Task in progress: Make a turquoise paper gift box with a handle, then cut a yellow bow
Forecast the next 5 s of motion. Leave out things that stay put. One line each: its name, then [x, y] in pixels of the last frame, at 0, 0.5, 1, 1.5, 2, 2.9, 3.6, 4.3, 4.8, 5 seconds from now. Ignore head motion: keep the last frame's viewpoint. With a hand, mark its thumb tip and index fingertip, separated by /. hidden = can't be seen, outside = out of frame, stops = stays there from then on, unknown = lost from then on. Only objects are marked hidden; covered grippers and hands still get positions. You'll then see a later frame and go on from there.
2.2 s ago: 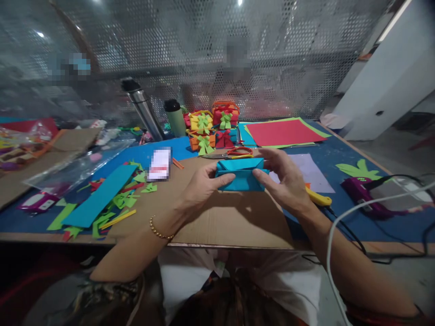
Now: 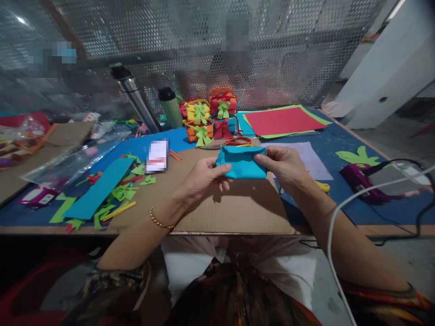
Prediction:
turquoise folded paper box: [242, 163] [238, 172] [237, 170] [239, 175] [234, 181] [235, 182] [239, 176] [244, 170] stops
left hand: [238, 166]/[229, 172] [236, 165]/[227, 164] [231, 166]/[227, 158] [221, 168]/[236, 165] [238, 173]/[226, 179] [236, 174]/[228, 183] [226, 150]/[228, 174] [229, 169]/[231, 167] [222, 168]/[226, 170] [222, 166]/[225, 170]
right hand: [250, 157]/[262, 165] [242, 165]/[258, 173] [244, 164]/[242, 159] [252, 164]/[244, 164] [249, 169]/[234, 166] [237, 171]/[245, 176] [240, 167]/[248, 170] [246, 162]/[254, 164] stops

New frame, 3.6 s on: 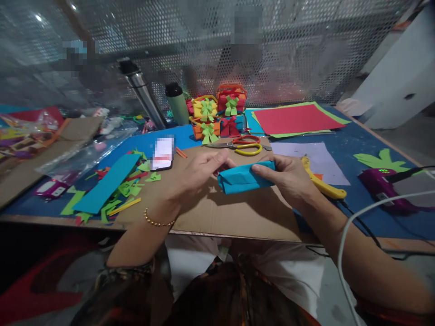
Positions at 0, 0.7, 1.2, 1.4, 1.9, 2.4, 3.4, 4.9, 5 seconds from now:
turquoise folded paper box: [246, 177] [251, 171] [250, 170] [250, 170] [251, 172] [247, 175] [242, 180] [242, 186] [242, 186]
left hand: [233, 149]/[235, 174] [236, 170]/[238, 167] [228, 168]/[232, 170] [229, 165]/[231, 170] [240, 162]/[234, 172] [241, 167]/[236, 175] [242, 170]/[233, 180] [248, 180]/[225, 189] [249, 180]/[224, 190]
right hand: [248, 168]/[256, 171] [254, 162]/[262, 165] [258, 162]/[262, 163] [258, 162]/[261, 163] [251, 165]/[261, 168] [250, 166]/[257, 169] [249, 159]/[257, 172] [246, 165]/[255, 177] [245, 166]/[255, 178]

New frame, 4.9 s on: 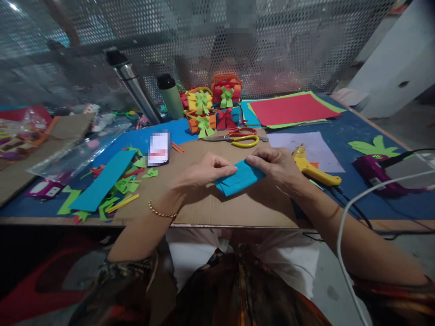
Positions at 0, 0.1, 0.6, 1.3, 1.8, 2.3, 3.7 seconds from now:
turquoise folded paper box: [239, 177] [239, 178] [246, 172] [242, 171] [241, 173] [240, 174] [238, 170]
left hand: [245, 171]/[222, 182] [246, 171]/[222, 182] [239, 166]/[224, 182] [241, 169]/[232, 179] [240, 172]/[229, 181] [241, 173]/[227, 182] [233, 159]/[229, 166]
right hand: [243, 157]/[252, 169] [242, 157]/[252, 169] [250, 153]/[257, 163] [253, 145]/[262, 165] [246, 159]/[257, 164] [245, 153]/[248, 165] [244, 156]/[253, 167]

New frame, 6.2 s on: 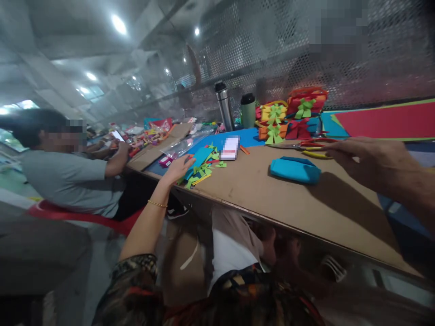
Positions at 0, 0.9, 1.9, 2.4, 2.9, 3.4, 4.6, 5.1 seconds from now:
long turquoise paper strip: [197, 162] [265, 159] [285, 193] [285, 191] [290, 194] [288, 192] [284, 194] [286, 191]
left hand: [194, 160]/[192, 155] [242, 168]/[258, 159] [253, 183]/[252, 184] [253, 184]/[250, 188] [259, 188]/[264, 189] [273, 210]/[281, 195] [250, 209]/[251, 193] [290, 229]/[286, 193]
right hand: [330, 149]/[323, 151] [319, 177]/[318, 147] [327, 201]/[333, 212] [327, 200]/[335, 213] [333, 206]/[333, 202] [310, 203]/[304, 194] [282, 226]/[284, 199] [288, 223]/[285, 197]

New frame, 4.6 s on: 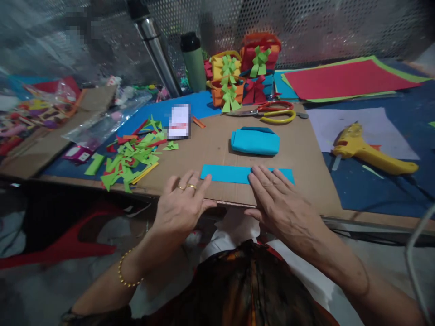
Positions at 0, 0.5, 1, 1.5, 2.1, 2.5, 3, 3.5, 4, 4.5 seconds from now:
slim steel knife: [283, 112] [283, 112] [283, 112] [283, 112] [290, 111] [361, 96] [346, 202] [320, 211] [309, 216] [292, 206]
left hand: [212, 197]/[211, 177] [255, 210]/[248, 174] [240, 223]/[242, 175] [240, 211]/[239, 174] [238, 209]/[241, 172] [236, 205]/[241, 172] [246, 216]/[257, 173] [253, 219]/[266, 180] [253, 223]/[265, 182] [260, 231]/[265, 170]
right hand: [246, 205]/[245, 177] [251, 201]/[246, 175] [244, 205]/[244, 176] [316, 154]/[328, 158] [297, 120]/[306, 115] [382, 121]/[378, 134] [380, 225]/[364, 230] [345, 226]/[327, 228] [332, 230]/[316, 234] [318, 216]/[304, 223]

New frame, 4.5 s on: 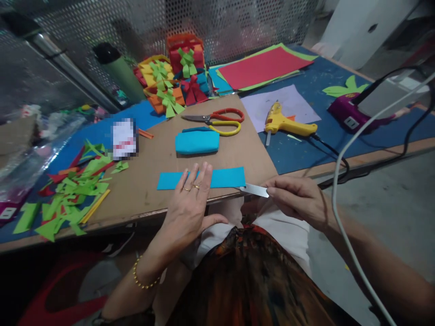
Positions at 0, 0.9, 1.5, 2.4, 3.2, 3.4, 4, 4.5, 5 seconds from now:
long turquoise paper strip: [201, 179] [201, 179] [200, 181] [202, 181] [238, 182] [238, 181] [236, 180] [234, 182] [227, 181]
slim steel knife: [245, 188] [246, 186] [243, 193] [227, 195] [247, 192] [246, 193] [238, 194] [254, 205] [291, 172]
left hand: [230, 220]/[212, 165] [225, 190]/[239, 175] [223, 195]/[238, 175] [182, 195]/[197, 178] [215, 189]/[226, 183] [217, 182]/[233, 181] [207, 182]/[234, 182] [211, 183]/[234, 175] [204, 194]/[204, 169]
right hand: [262, 190]/[260, 199] [265, 191]/[263, 197] [259, 197]/[254, 202] [241, 200]/[240, 206] [264, 192]/[268, 203] [263, 192]/[267, 203] [255, 195]/[258, 205] [280, 201]/[277, 209] [315, 186]/[308, 190]

